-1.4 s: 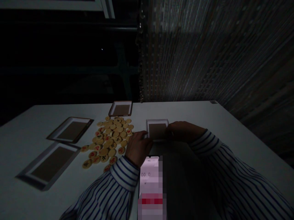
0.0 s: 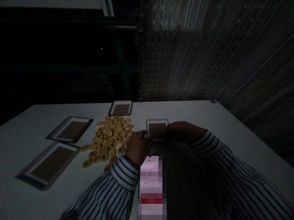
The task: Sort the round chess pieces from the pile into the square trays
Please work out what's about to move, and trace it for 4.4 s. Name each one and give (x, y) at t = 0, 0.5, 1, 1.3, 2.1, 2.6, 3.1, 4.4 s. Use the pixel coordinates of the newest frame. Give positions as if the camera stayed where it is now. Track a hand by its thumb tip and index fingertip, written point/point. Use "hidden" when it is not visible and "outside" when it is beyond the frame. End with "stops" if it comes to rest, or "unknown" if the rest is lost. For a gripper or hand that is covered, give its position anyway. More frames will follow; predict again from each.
right hand: (169, 137)/(169, 137) (171, 137)/(169, 137) (171, 137)/(169, 137) (171, 137)/(169, 137) (170, 137)/(168, 137) (171, 129)/(171, 130) (171, 131)/(171, 132) (173, 135)/(170, 136)

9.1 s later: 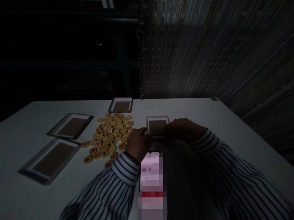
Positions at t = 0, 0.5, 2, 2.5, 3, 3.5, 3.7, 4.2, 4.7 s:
left hand: (152, 139)/(152, 138) (152, 139)/(152, 137) (151, 139)/(151, 136) (151, 139)/(151, 137) (151, 139)/(151, 137) (151, 139)/(151, 136) (151, 139)/(151, 136) (149, 136)/(148, 130) (137, 126)/(135, 122)
right hand: (170, 132)/(170, 131) (170, 132)/(170, 131) (172, 133)/(171, 132) (172, 133)/(171, 133) (172, 133)/(171, 133) (171, 134)/(172, 133) (171, 135)/(171, 133) (172, 126)/(170, 125) (171, 117)/(168, 111)

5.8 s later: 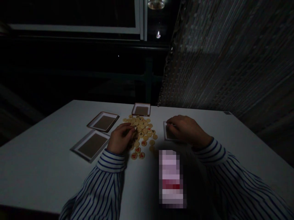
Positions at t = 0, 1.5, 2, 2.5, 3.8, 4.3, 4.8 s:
round wooden chess piece: hidden (141, 135) (141, 135) (141, 135) (141, 131) (145, 131) (152, 133)
left hand: (134, 130)/(134, 129) (141, 137)/(139, 133) (141, 137)/(140, 134) (141, 137)/(140, 134) (141, 133)/(140, 130) (145, 134)/(144, 129) (152, 136)/(151, 131)
right hand: (169, 125)/(167, 124) (146, 136)/(142, 132) (146, 136)/(142, 132) (146, 137)/(141, 132) (148, 131)/(141, 129) (151, 130)/(144, 130) (156, 133)/(152, 132)

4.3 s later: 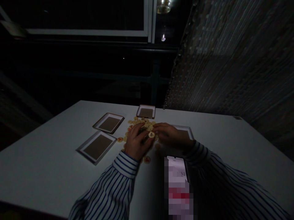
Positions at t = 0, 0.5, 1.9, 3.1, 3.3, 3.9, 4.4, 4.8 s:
round wooden chess piece: (152, 134) (159, 137) (177, 132) (179, 134) (179, 134) (179, 135) (186, 133) (188, 135)
left hand: (151, 138)/(150, 132) (158, 140)/(158, 134) (178, 135)/(177, 130) (178, 134)/(177, 132) (178, 134)/(177, 132) (177, 135)/(177, 133) (175, 140)/(175, 136) (174, 145)/(175, 142)
right hand: (158, 133)/(151, 133) (163, 137)/(158, 136) (181, 131)/(176, 130) (181, 137)/(176, 133) (179, 139)/(176, 133) (179, 139)/(178, 135) (188, 136)/(185, 133) (189, 137)/(187, 135)

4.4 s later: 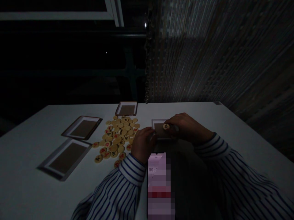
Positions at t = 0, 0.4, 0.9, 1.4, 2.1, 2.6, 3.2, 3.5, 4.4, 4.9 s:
round wooden chess piece: (166, 126) (169, 128) (169, 130) (169, 133) (169, 134) hidden hidden hidden hidden hidden
left hand: (155, 136)/(156, 131) (156, 141)/(157, 137) (156, 141)/(157, 139) stops
right hand: (167, 130)/(165, 126) (170, 130)/(168, 128) (172, 133)/(170, 131) (170, 134)/(170, 134) (170, 135)/(170, 136) (169, 136)/(168, 134) (170, 136)/(169, 137) stops

